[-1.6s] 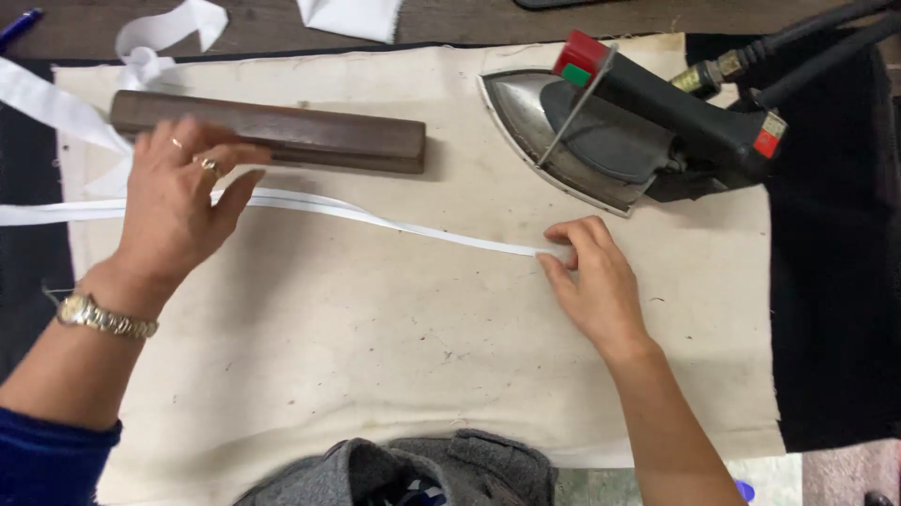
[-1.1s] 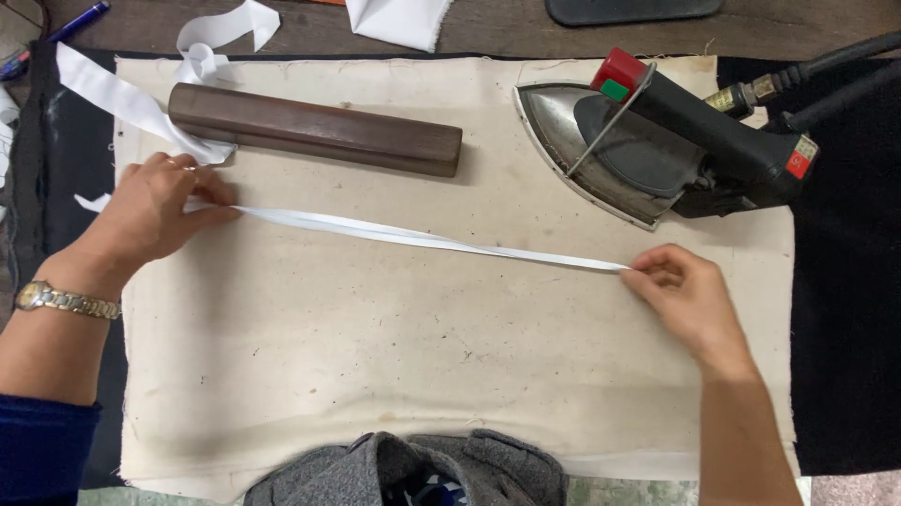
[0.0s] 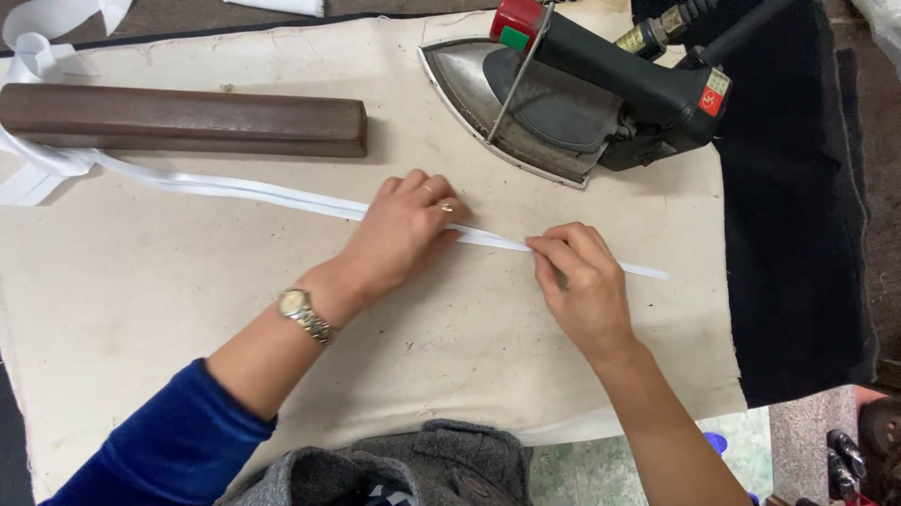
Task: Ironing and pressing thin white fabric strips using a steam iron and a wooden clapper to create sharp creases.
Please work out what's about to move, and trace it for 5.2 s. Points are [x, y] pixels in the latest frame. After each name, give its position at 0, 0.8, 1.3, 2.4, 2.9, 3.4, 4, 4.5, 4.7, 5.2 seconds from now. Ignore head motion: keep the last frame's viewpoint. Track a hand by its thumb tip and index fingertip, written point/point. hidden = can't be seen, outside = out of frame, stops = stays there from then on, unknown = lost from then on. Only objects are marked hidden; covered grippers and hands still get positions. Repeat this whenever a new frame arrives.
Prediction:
steam iron with black handle and red knob: [580, 93] [580, 93] [580, 93] [580, 93] [579, 90] [612, 137] [650, 182] [637, 185] [631, 185] [625, 185]
left hand: [452, 235]/[458, 220] [470, 248]/[465, 243] [478, 244]/[474, 241] [472, 269]/[479, 245] [467, 270]/[485, 237] [465, 269]/[481, 235] [465, 264]/[484, 234] [462, 260]/[475, 237] [461, 258]/[474, 239] [425, 231]/[444, 225]
right hand: [543, 252]/[529, 243] [544, 257]/[531, 245] [542, 257]/[526, 244] [544, 259]/[527, 245] [601, 88]/[597, 63] [596, 134]/[642, 133] [657, 193]/[677, 191] [642, 198]/[661, 190] [631, 198]/[656, 189] [624, 198]/[652, 192]

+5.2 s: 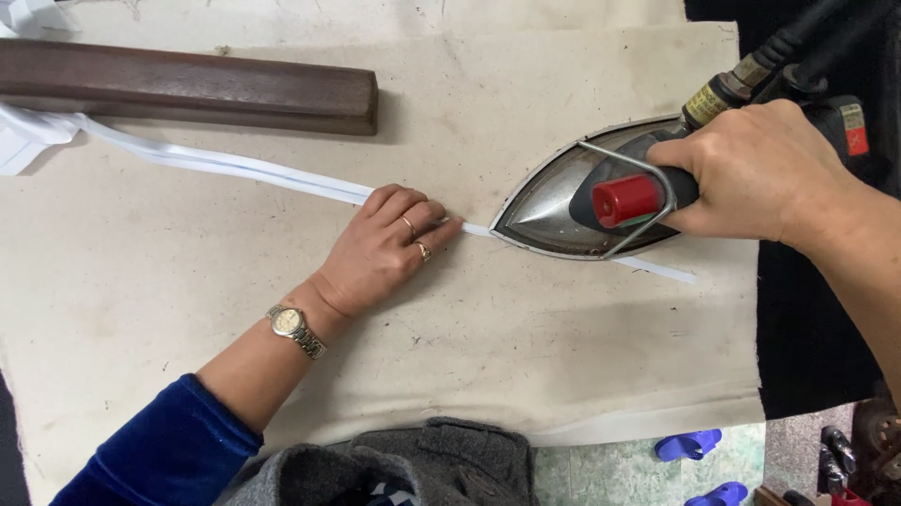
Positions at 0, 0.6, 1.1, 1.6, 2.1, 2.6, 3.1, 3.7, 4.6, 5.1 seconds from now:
steam iron with black handle and red knob: [664, 184] [658, 184] [639, 182] [636, 182] [622, 182] [617, 182] [609, 181] [595, 179] [588, 177] [568, 176]
long narrow folded white fabric strip: [327, 187] [325, 186] [319, 186] [314, 185] [309, 186] [307, 186] [298, 185] [298, 184] [290, 182] [261, 176]
left hand: [439, 225]/[460, 220] [440, 227]/[458, 222] [436, 226]/[457, 216] [415, 222]/[435, 216] [408, 223]/[428, 213] [409, 222]/[423, 216] [388, 222]/[403, 212] [389, 221]/[402, 213] [366, 221]/[383, 205] [341, 204]/[365, 193]
right hand: [660, 198]/[694, 193] [661, 198]/[686, 192] [635, 196]/[667, 192] [628, 193]/[663, 191] [606, 195]/[645, 189] [599, 192]/[642, 189] [596, 194]/[632, 188] [575, 193]/[616, 181] [573, 189]/[607, 184] [547, 189]/[583, 185]

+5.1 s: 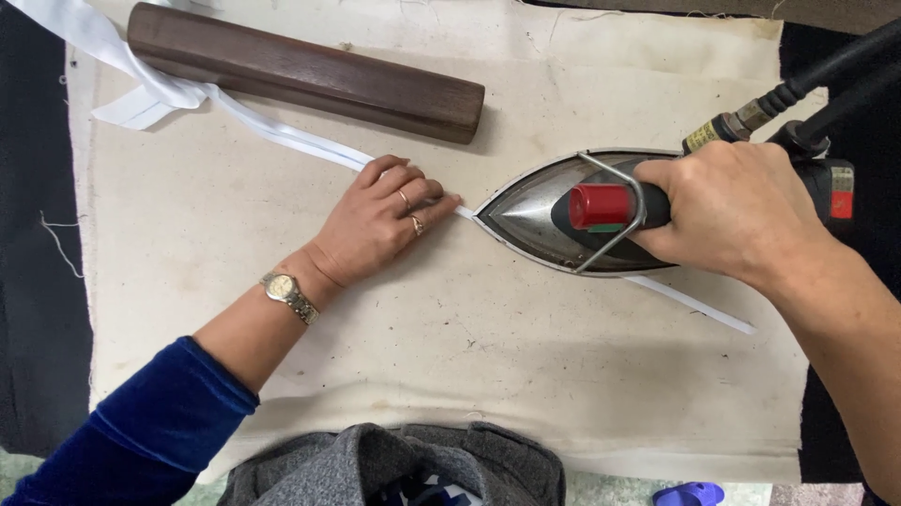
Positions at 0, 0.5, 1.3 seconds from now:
steam iron with black handle and red knob: [648, 208] [644, 206] [627, 200]
left hand: [433, 202]/[459, 195] [430, 197]/[449, 194] [426, 199]/[433, 198]
right hand: [632, 217]/[669, 219] [627, 216]/[659, 213] [611, 209]/[637, 205]

